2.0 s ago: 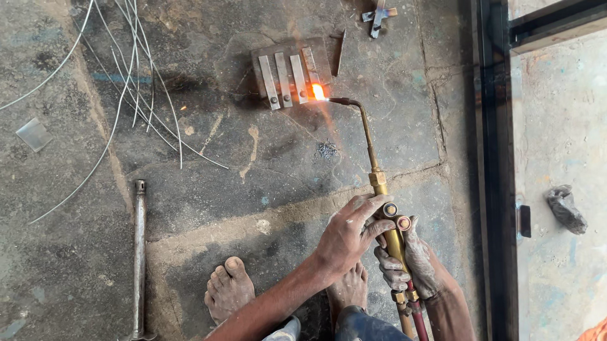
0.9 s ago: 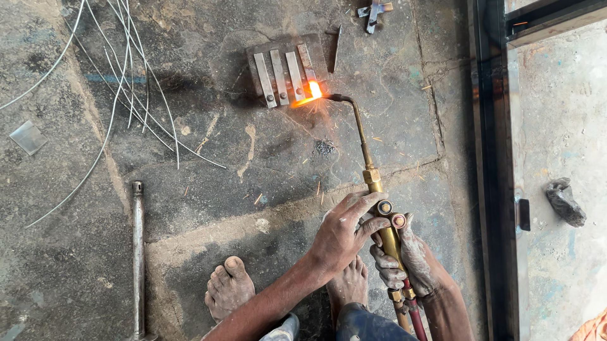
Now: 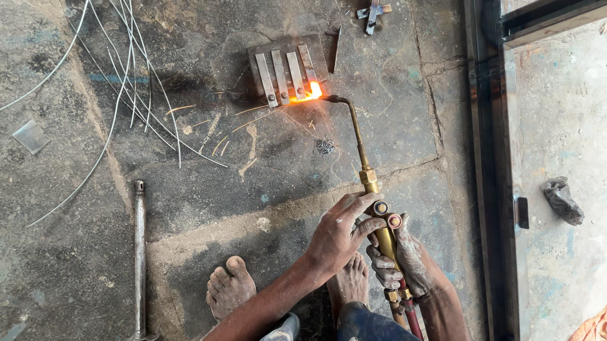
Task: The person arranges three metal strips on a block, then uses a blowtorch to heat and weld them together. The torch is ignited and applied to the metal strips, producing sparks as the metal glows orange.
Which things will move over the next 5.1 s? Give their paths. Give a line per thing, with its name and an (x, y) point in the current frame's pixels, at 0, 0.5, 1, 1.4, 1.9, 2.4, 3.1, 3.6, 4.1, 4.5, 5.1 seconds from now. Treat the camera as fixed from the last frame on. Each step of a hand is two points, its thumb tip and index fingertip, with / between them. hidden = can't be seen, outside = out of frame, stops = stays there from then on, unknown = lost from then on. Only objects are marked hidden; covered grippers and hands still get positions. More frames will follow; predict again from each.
brass gas welding torch: (370, 183) (376, 180) (373, 176) stops
right hand: (402, 216)/(374, 241) (410, 213)/(381, 241) (405, 215)/(381, 239) (399, 216)/(383, 240) (397, 226)/(383, 236) stops

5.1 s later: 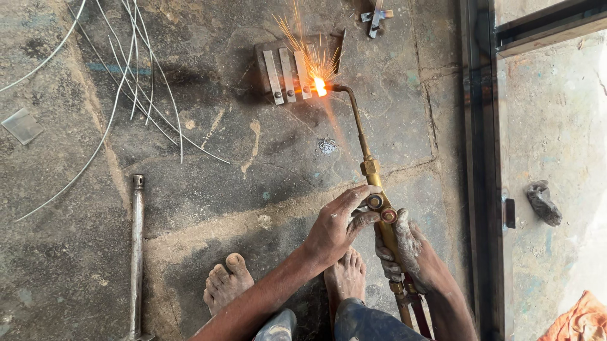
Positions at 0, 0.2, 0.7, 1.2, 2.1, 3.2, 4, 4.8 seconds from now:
brass gas welding torch: (372, 174) (373, 176) (373, 176) (371, 177) (385, 182) (371, 180) (365, 176) (367, 176)
left hand: (376, 221)/(375, 189) (377, 222)/(377, 190) (377, 222)/(376, 192) (377, 222)/(375, 191) (392, 233)/(392, 200) (375, 225)/(383, 198) (371, 221)/(375, 191) (372, 224)/(375, 191)
right hand: (396, 225)/(382, 236) (396, 223)/(382, 237) (398, 220)/(382, 237) (396, 222)/(382, 238) (425, 218)/(391, 243) (395, 222)/(376, 237) (393, 222)/(372, 235) (390, 224)/(372, 236)

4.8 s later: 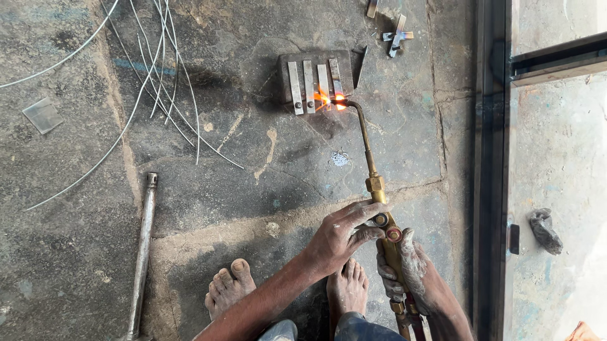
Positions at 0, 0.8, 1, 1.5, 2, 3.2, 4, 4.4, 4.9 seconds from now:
right hand: (396, 240)/(377, 250) (398, 240)/(378, 252) (397, 241)/(376, 254) (401, 235)/(377, 253) (406, 232)/(381, 252) (413, 228)/(386, 253) stops

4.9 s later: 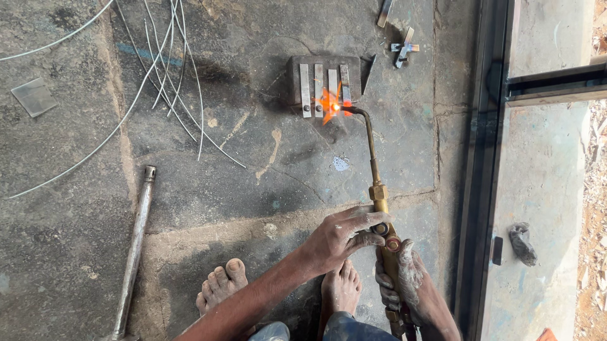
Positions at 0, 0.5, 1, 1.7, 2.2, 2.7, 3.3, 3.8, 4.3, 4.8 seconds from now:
right hand: (408, 232)/(376, 260) (405, 239)/(377, 259) (407, 240)/(379, 261) (402, 242)/(380, 263) (403, 236)/(377, 262) (407, 234)/(379, 260) (407, 235)/(381, 262) (398, 247)/(382, 260) (403, 246)/(383, 263) (395, 252)/(380, 263)

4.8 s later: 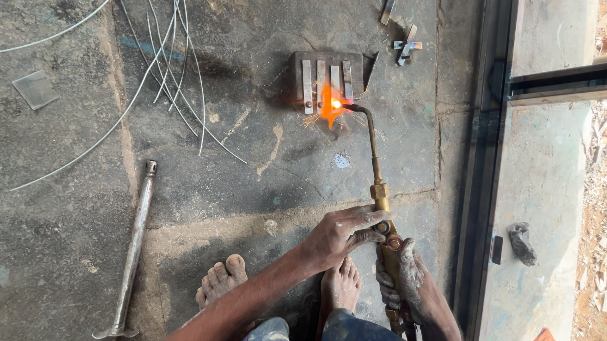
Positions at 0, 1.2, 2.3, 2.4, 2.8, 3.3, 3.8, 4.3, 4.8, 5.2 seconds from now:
right hand: (394, 252)/(379, 263) (410, 235)/(379, 260) (408, 237)/(376, 260) (406, 238)/(375, 260) (405, 239)/(375, 259) (406, 237)/(375, 258) (408, 240)/(376, 262) (402, 248)/(376, 264) (407, 242)/(377, 262) (405, 236)/(375, 260)

